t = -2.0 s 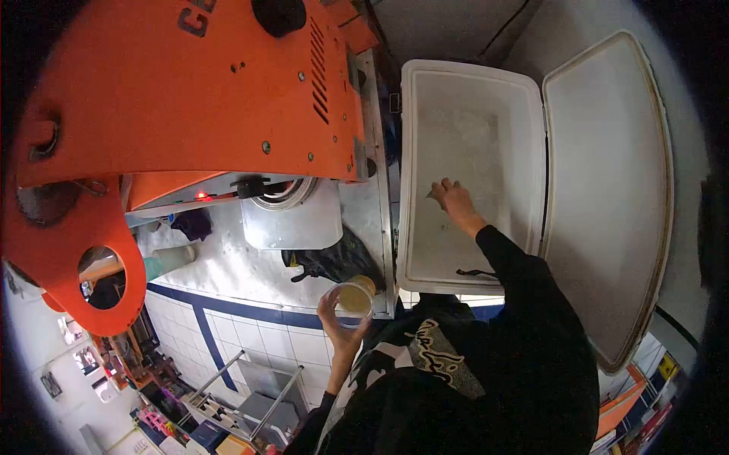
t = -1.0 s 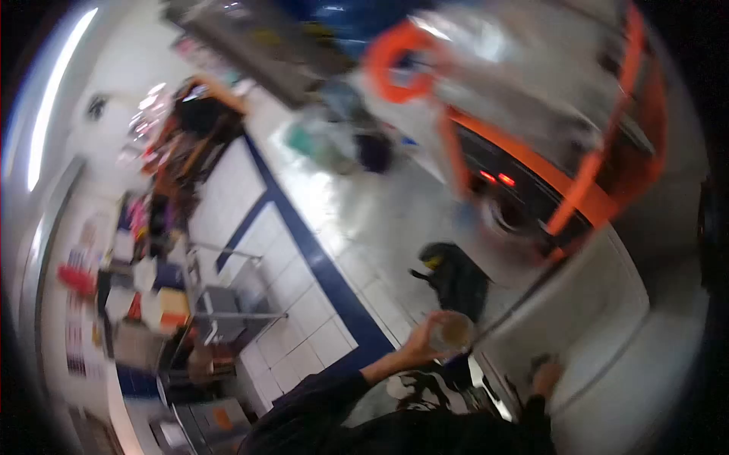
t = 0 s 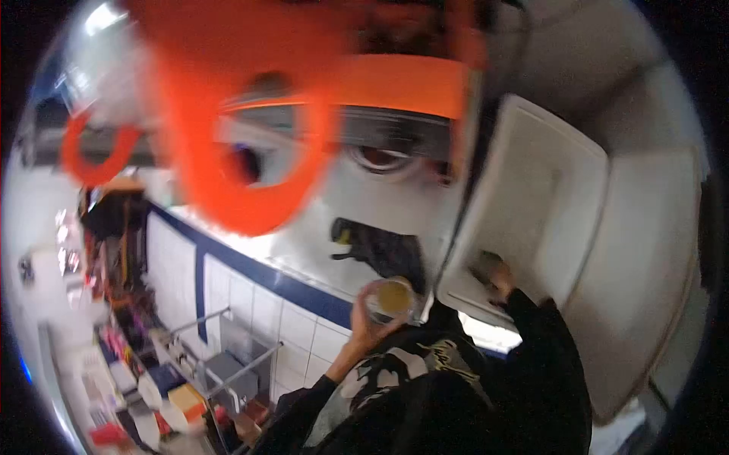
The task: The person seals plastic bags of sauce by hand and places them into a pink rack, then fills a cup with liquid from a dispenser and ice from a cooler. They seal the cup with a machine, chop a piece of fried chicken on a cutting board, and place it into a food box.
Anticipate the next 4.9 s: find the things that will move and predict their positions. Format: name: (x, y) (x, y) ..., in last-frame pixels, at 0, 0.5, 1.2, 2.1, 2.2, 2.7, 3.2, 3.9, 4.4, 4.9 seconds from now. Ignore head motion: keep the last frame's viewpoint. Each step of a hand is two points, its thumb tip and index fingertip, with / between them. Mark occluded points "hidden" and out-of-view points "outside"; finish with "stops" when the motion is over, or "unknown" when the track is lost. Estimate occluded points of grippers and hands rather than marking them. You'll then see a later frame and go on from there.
clear plastic cup of yellow drink: (390, 300) (395, 298) (405, 290) (415, 293) (416, 292) (418, 296) (420, 297) (439, 288) (459, 283) (460, 276)
metal ice scoop: (485, 267) (476, 265) (482, 269) (477, 276) (478, 276) (476, 277) (482, 281) (521, 281) (521, 318) (529, 328)
left hand: (404, 312)/(377, 280) (401, 315)/(373, 281) (411, 312)/(383, 273) (430, 314)/(402, 276) (430, 313)/(403, 277) (432, 317)/(407, 279) (433, 318)/(412, 281) (448, 310)/(436, 272) (472, 303)/(469, 262) (473, 300)/(461, 257)
right hand: (485, 267)/(487, 256) (486, 251)/(486, 242) (493, 259)/(496, 248) (493, 273)/(502, 256) (492, 274)/(501, 257) (485, 274)/(498, 257) (500, 278)/(505, 258) (541, 277)/(543, 250) (550, 296)/(544, 274) (561, 299)/(555, 272)

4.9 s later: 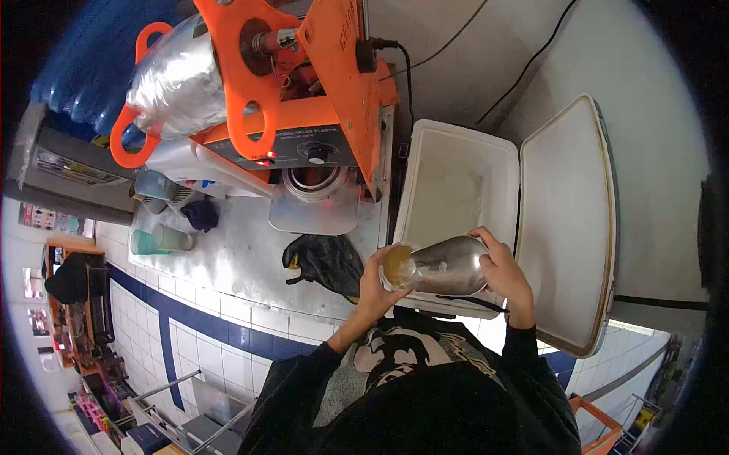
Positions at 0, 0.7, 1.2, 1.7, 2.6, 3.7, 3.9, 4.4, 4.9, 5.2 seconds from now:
clear plastic cup of yellow drink: (396, 268) (292, 211) (228, 221) (230, 217) (301, 214) (313, 208) stops
metal ice scoop: (449, 266) (429, 256) (429, 256) hidden hidden hidden hidden hidden hidden hidden
gray cooler lid with white underside: (566, 225) (565, 219) (486, 206) (462, 230) stops
left hand: (411, 282)/(389, 245) (320, 229)/(271, 196) (254, 237)/(216, 201) (253, 239)/(222, 193) (321, 237)/(287, 190) (311, 369)/(333, 363) (353, 386)/(359, 379) unknown
right hand: (485, 254)/(472, 235) (607, 263)/(629, 254) (426, 274)/(451, 242) (323, 270)/(325, 259) (328, 286)/(332, 270) (300, 378)/(319, 388) (331, 415)/(337, 413) unknown

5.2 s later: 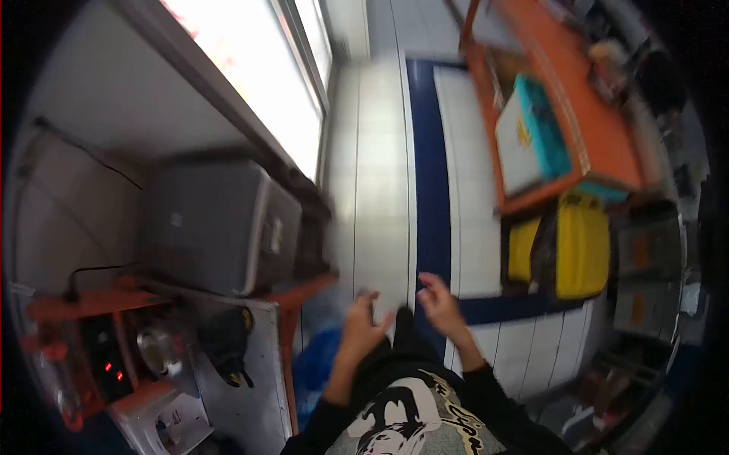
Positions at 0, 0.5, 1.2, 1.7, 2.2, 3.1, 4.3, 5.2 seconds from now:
sealer's sliding metal cup tray: (163, 351) (163, 351) (163, 351) (171, 361) (160, 354) (146, 349) (135, 358) (135, 358)
sealing film roll with orange wheels: (55, 381) (55, 381) (64, 344) (60, 366) (57, 392) (64, 386) (60, 380) (57, 384)
left hand: (387, 327)/(374, 306) (367, 365)/(359, 351) unknown
right hand: (420, 308)/(428, 291) (413, 359)/(419, 348) (80, 363)/(72, 344) (196, 364)/(199, 356) (172, 354)/(173, 351) (145, 342)/(153, 339) unknown

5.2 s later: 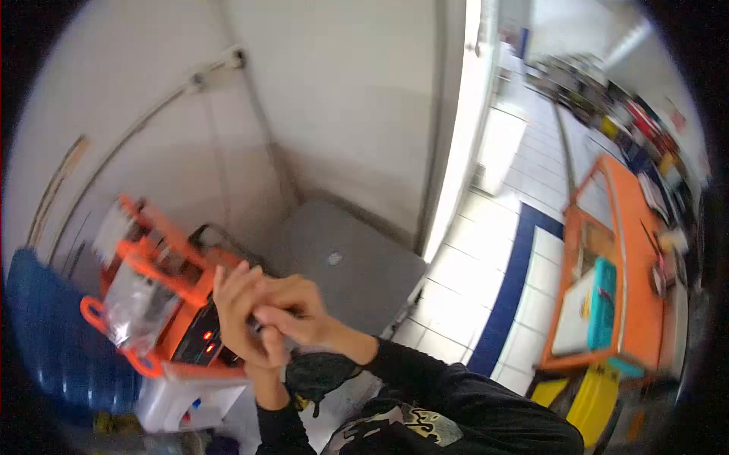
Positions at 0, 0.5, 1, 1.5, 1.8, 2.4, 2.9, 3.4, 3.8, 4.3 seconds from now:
sealer's sliding metal cup tray: (239, 336) (239, 336) (239, 336) (239, 336) (242, 340) (262, 358) stops
sealer lever with black grip: (268, 316) (255, 299) (242, 280) (229, 259) (126, 158) hidden hidden hidden hidden (113, 138)
left hand: (268, 330)/(246, 292) (292, 318)/(270, 291) (298, 316)/(265, 293) (260, 373)/(262, 365) (243, 354)/(245, 350) (295, 384)/(277, 374) (258, 392)/(242, 385) (260, 371)/(254, 358) (249, 384)/(243, 376) (243, 364)/(258, 347)
right hand: (261, 311)/(268, 316) (289, 313)/(283, 328) (264, 315)/(252, 325) (208, 228)/(227, 272) (119, 144)/(125, 134) (270, 348)/(260, 339) (268, 363)/(261, 359) (297, 347)/(292, 349) (326, 386)/(312, 377) (246, 363)/(229, 333)

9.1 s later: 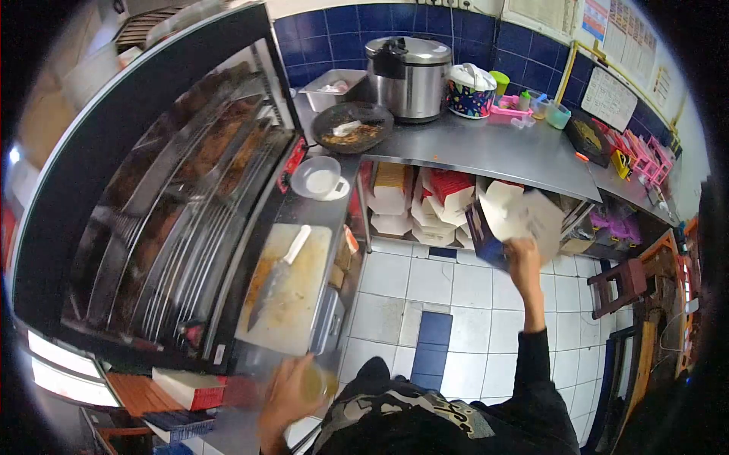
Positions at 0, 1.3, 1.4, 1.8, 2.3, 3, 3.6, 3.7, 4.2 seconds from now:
clear plastic cup of yellow drink: (317, 384) (415, 125) stops
blue and white paper food box: (513, 225) (454, 128) (454, 127) (459, 137) (457, 155) (465, 139) (440, 118) stops
wrapped food packet: hidden (343, 69) (343, 69) (341, 82) (330, 59) (450, 134) (443, 133) (443, 133) hidden
clear plastic bag: hidden hidden hidden hidden hidden hidden (315, 231) (285, 281) (270, 307)
left hand: (325, 393)/(309, 355) (366, 77)/(366, 74) (347, 73)/(346, 70) (342, 85)/(343, 77) (333, 65)/(324, 62) (463, 147)/(455, 136) (319, 222)/(307, 228) (286, 269)/(275, 280) (257, 319)/(260, 320)
right hand: (511, 247)/(506, 243) (419, 151)/(415, 145) (428, 140)/(429, 130) (432, 144)/(437, 142) (472, 151)/(474, 149) (481, 151)/(479, 144) (382, 148)/(376, 142) (338, 185)/(328, 182) (301, 250)/(287, 248)

